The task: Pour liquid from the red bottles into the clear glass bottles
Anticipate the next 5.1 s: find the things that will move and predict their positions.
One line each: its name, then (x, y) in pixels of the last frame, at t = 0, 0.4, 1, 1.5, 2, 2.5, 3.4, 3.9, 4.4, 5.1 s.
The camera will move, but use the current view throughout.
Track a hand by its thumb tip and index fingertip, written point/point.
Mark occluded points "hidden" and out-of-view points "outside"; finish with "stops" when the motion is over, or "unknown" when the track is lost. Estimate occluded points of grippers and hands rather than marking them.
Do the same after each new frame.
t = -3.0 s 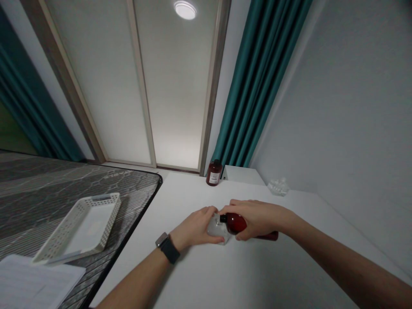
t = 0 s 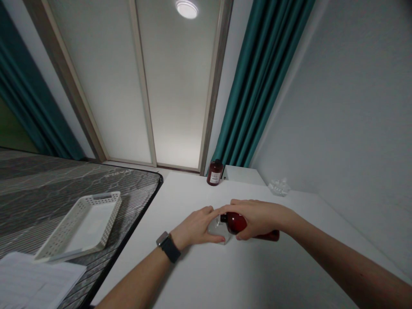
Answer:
left hand: (225, 243)/(229, 209) (225, 243)/(228, 210) (224, 243)/(227, 209) (224, 242)/(222, 217) (224, 242)/(220, 220) (224, 242)/(220, 219) (217, 239)/(216, 218) (212, 235)/(213, 215) stops

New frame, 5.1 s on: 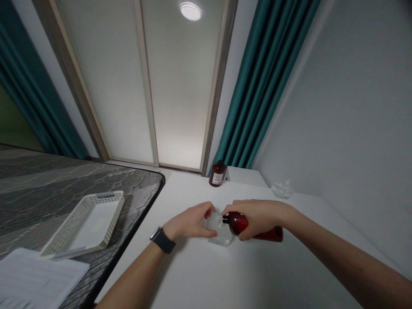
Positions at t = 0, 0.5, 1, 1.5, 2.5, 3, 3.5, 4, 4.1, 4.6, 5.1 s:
large red bottle with white label: (254, 227) (253, 227) (253, 226) (253, 228) (243, 217) (243, 212) (235, 206) (231, 203) (232, 202) (228, 199) (227, 198)
left hand: (215, 236)/(214, 218) (215, 236)/(214, 218) (215, 237)/(214, 217) (215, 236)/(214, 217) (211, 233)/(213, 216) (212, 237)/(215, 218) (217, 220)/(221, 206) (217, 211)/(222, 200) (218, 212)/(223, 200) (221, 205)/(222, 192) (221, 208)/(220, 194)
right hand: (242, 241)/(223, 219) (242, 241)/(222, 218) (242, 241)/(222, 218) (243, 241)/(224, 218) (243, 213)/(246, 197) (242, 218)/(251, 196) (234, 214)/(236, 195) (231, 211)/(230, 193) (231, 211)/(230, 193) (227, 210)/(227, 190) (230, 211)/(232, 189)

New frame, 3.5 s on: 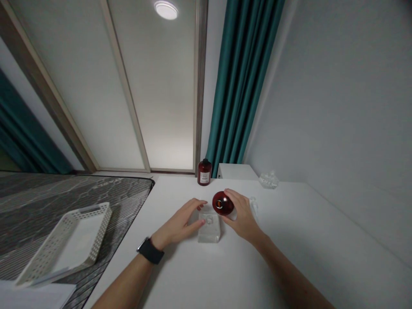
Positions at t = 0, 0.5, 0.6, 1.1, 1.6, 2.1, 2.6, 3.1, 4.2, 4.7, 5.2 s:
large red bottle with white label: (223, 203) (219, 201) (220, 200) (215, 198) (214, 196) (214, 197) (213, 195) stops
left hand: (205, 220)/(209, 205) (205, 211)/(209, 199) (206, 212)/(210, 199) (208, 205)/(209, 191) (209, 207)/(207, 194) (209, 211)/(209, 195) (208, 210)/(208, 194) (205, 210)/(207, 194) stops
right hand: (224, 211)/(223, 193) (221, 208)/(216, 191) (220, 208)/(217, 191) (215, 209)/(213, 189) (219, 209)/(218, 187) (218, 212)/(216, 193) (217, 212)/(216, 192) (216, 214)/(215, 192) (215, 216)/(214, 194) stops

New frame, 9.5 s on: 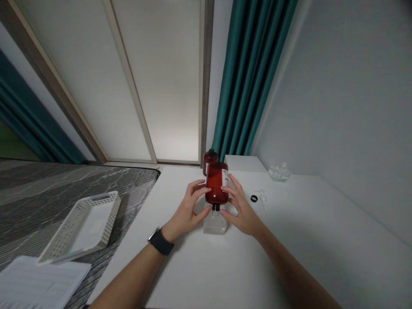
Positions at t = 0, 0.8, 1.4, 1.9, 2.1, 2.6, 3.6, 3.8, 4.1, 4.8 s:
large red bottle with white label: (217, 185) (217, 184) (217, 184) (217, 186) (216, 187) (220, 189) (229, 192) (228, 192) (227, 190) (227, 188)
left hand: (209, 205)/(212, 189) (209, 206)/(212, 190) (209, 205)/(213, 189) (210, 204)/(212, 187) (211, 202)/(212, 186) (206, 194)/(212, 183) (214, 232)/(214, 207) (214, 231)/(214, 208) stops
right hand: (221, 211)/(221, 190) (221, 212)/(220, 190) (220, 211)/(221, 190) (221, 209)/(220, 187) (221, 204)/(220, 184) (223, 201)/(225, 179) (230, 202)/(240, 178) (230, 202)/(241, 178) (230, 200)/(240, 178) (240, 203)/(240, 191)

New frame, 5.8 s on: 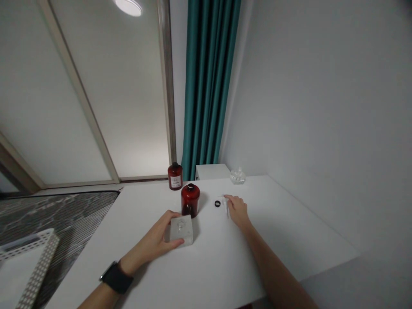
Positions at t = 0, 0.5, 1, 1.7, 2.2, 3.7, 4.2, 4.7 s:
white pump dispenser top: (226, 204) (226, 203) (212, 208) (185, 204) (185, 209) (179, 220) stops
left hand: (181, 238)/(182, 220) (181, 237)/(183, 219) (181, 239)/(182, 219) (180, 243)/(180, 221) (180, 244)/(179, 221) (173, 243)/(172, 223) stops
right hand: (230, 201)/(224, 197) (226, 207)/(222, 202) (213, 209)/(215, 205) (187, 206)/(190, 200) (186, 215)/(188, 209) (186, 228)/(181, 205) stops

